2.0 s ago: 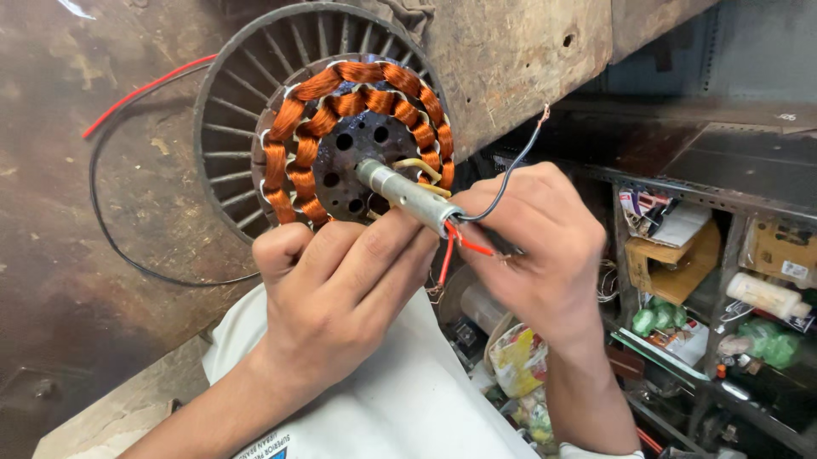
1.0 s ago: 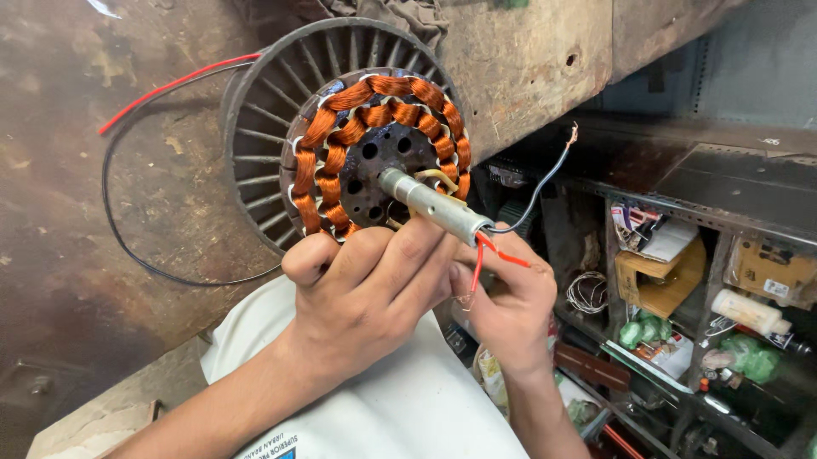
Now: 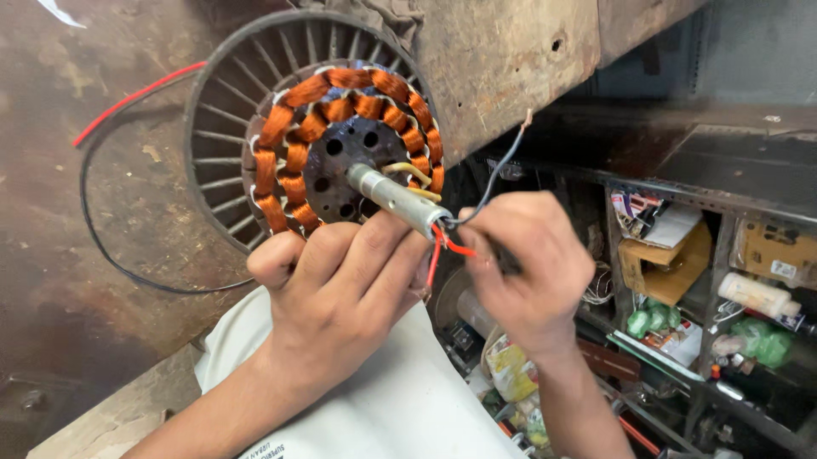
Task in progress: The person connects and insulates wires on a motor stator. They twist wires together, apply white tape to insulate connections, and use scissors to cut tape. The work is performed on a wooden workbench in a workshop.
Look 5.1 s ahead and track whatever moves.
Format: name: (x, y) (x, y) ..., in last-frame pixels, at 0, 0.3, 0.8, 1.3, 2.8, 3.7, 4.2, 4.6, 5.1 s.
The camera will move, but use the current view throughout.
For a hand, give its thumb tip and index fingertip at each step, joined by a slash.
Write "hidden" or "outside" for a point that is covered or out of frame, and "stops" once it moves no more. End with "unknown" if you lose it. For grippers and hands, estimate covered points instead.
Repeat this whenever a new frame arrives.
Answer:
left hand: (424, 261)/(417, 227) (407, 268)/(413, 229) (397, 268)/(411, 238) (404, 274)/(418, 228) (407, 263)/(425, 225) (409, 263)/(421, 227) (411, 256)/(422, 224) (403, 263)/(427, 228) (405, 257)/(432, 223)
right hand: (460, 224)/(478, 210) (436, 248)/(453, 246) (467, 229)/(487, 208) (430, 261)/(440, 238) (446, 246)/(474, 229) (433, 252)/(442, 236) (444, 240)/(458, 222) (461, 233)/(492, 215) (464, 238)/(450, 232)

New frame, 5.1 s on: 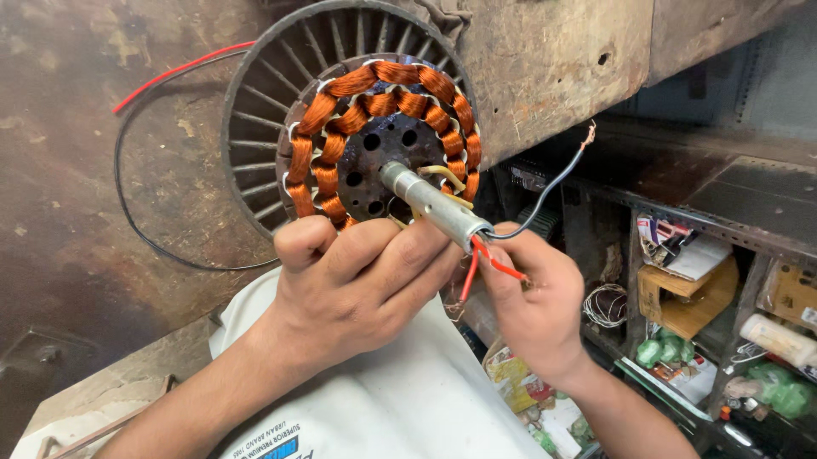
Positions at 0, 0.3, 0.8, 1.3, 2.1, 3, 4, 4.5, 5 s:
thin copper wire with yellow sleeve: (397, 221) (398, 219) (390, 220) (388, 221) (374, 229) hidden hidden hidden hidden
left hand: (421, 263)/(453, 233) (426, 259)/(453, 230) (418, 266)/(447, 241) (417, 264)/(438, 246) (411, 269)/(423, 246) (426, 257)/(436, 240) (415, 254)/(433, 240) (410, 275)/(420, 246) (399, 284)/(417, 244)
right hand: (482, 250)/(468, 243) (471, 252)/(473, 235) (457, 252)/(478, 239) (463, 263)/(484, 242) (471, 257)/(446, 261) (448, 251)/(464, 231) (489, 240)/(454, 233) (448, 267)/(447, 248) (444, 265)/(451, 249)

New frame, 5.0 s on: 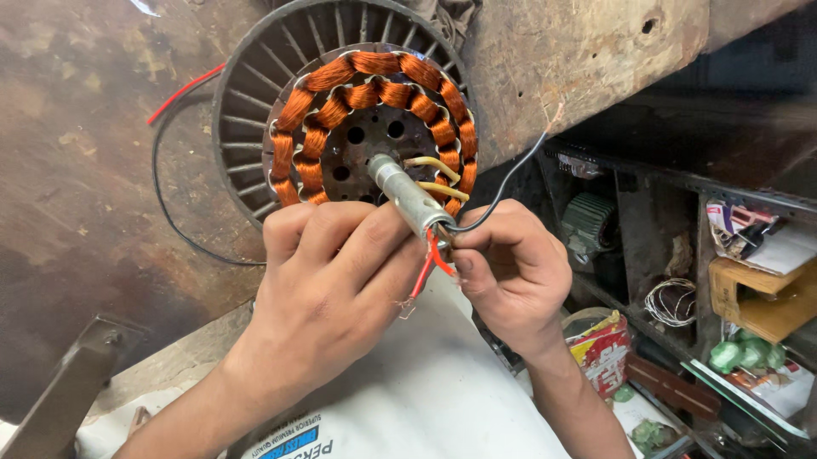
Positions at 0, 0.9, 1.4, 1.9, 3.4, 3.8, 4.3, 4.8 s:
thin copper wire with yellow sleeve: hidden (389, 218) (388, 219) (389, 222) (433, 227) stops
left hand: (408, 275)/(424, 234) (414, 279)/(424, 250) (412, 279)/(425, 253) (403, 274)/(388, 262) (407, 234)/(396, 229) (384, 252)/(422, 196) (396, 241)/(414, 199) (404, 247)/(425, 204)
right hand: (456, 256)/(466, 240) (461, 265)/(464, 242) (461, 263)/(464, 247) (431, 246)/(465, 239) (442, 230)/(444, 218) (439, 220)/(446, 209) (434, 239)/(438, 220) (433, 227)/(444, 213)

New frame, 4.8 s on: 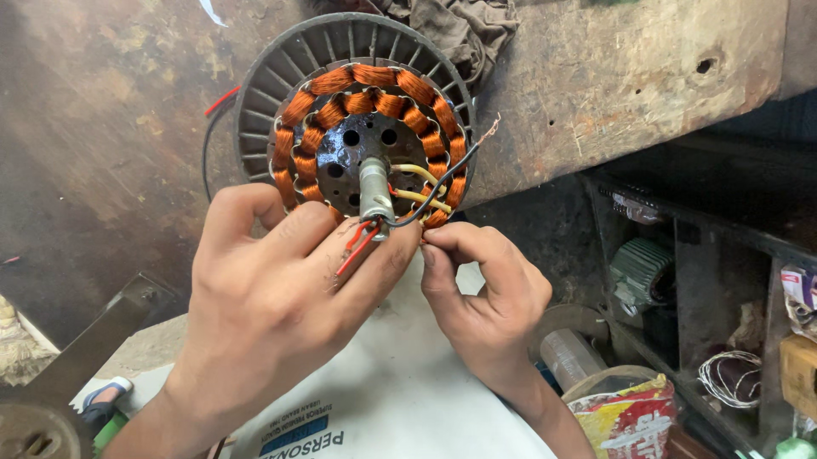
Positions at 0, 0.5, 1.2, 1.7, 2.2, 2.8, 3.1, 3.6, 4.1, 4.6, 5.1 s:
thin copper wire with yellow sleeve: (421, 238) (419, 226) (402, 227) (401, 226) (386, 208) (413, 202) (412, 199) (409, 198) (403, 211) (423, 186) (435, 190)
left hand: (383, 256)/(407, 218) (382, 255)/(402, 222) (393, 273)/(398, 267) (432, 239)/(364, 220) (391, 194)/(368, 207) (435, 198)/(401, 215) (449, 202)/(404, 209) (439, 204)/(403, 223) (456, 208)/(411, 223) (455, 186)/(421, 206) (465, 205)/(434, 212)
right hand: (428, 246)/(439, 233) (430, 253)/(437, 238) (423, 247)/(427, 227) (449, 223)/(436, 203) (419, 157)/(381, 167) (418, 94)/(389, 129) (435, 122)/(434, 159) (466, 126)/(445, 130) (465, 160)/(433, 168) (448, 110)/(444, 75) (448, 145)/(442, 115)

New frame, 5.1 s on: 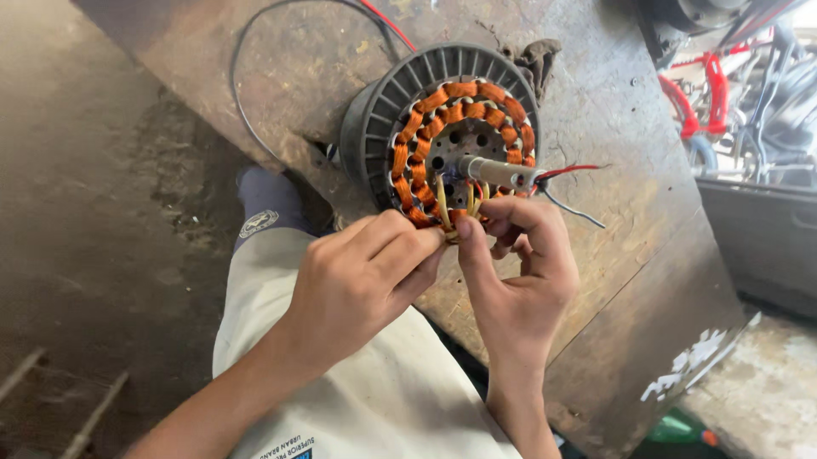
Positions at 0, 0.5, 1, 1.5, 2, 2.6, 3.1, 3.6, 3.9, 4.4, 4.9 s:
black lead wire with stripped end: (569, 209) (569, 209) (569, 209) (569, 209) (575, 224) (511, 262) (511, 262) (511, 262) (511, 262) (510, 253) (494, 190)
black lead wire with stripped end: hidden hidden hidden hidden hidden hidden hidden (478, 174) (498, 167) (445, 173) (445, 173)
left hand: (437, 260)/(433, 241) (432, 224)/(440, 190) (439, 184)/(457, 150) (502, 168)/(548, 163) (527, 169)/(538, 168) (511, 152)/(528, 162) (495, 139)/(505, 138) (468, 108)/(481, 116) (501, 130)/(507, 145) (525, 241)/(530, 240) (494, 166)/(521, 174)
right hand: (464, 224)/(488, 210) (450, 259)/(468, 240) (465, 219)/(483, 216) (510, 227)/(547, 201) (554, 221)/(555, 215) (486, 225)/(522, 217) (440, 208)/(456, 233) (435, 204)/(468, 218) (467, 225)/(483, 210) (460, 246)/(478, 218) (460, 220)/(477, 204)

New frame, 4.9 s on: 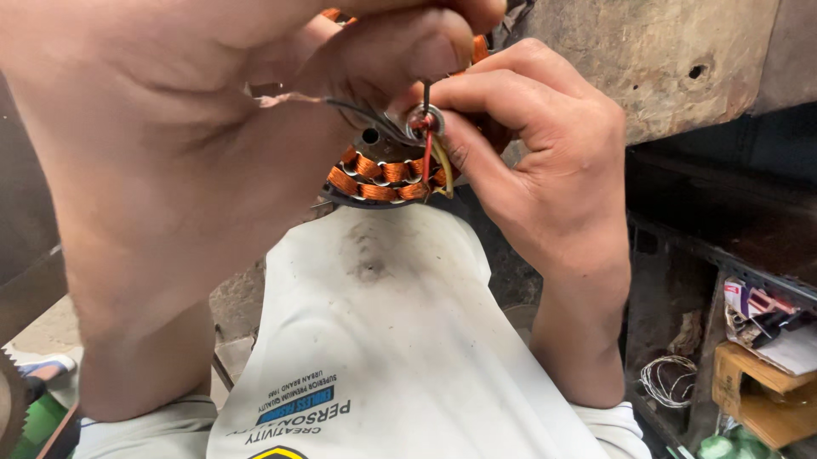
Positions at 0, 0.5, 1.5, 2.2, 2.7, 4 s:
black lead wire with stripped end: (428, 70) (522, 109) stops
black lead wire with stripped end: (361, 111) (361, 111) (383, 147) (388, 98) (392, 54) (392, 54)
red lead wire with stripped end: (428, 156) (428, 156) (428, 156) (445, 118) (439, 120) (430, 137)
left hand: (382, 82)/(411, 51) (368, 145)/(355, 87) (355, 166)/(315, 134) (407, 154)/(411, 125) (406, 186)/(416, 113) (420, 164)/(429, 94)
right hand: (445, 117)/(440, 86) (446, 164)/(457, 142) (445, 154)/(444, 139) (440, 142)/(449, 126) (447, 142)/(464, 119) (412, 169)/(432, 114)

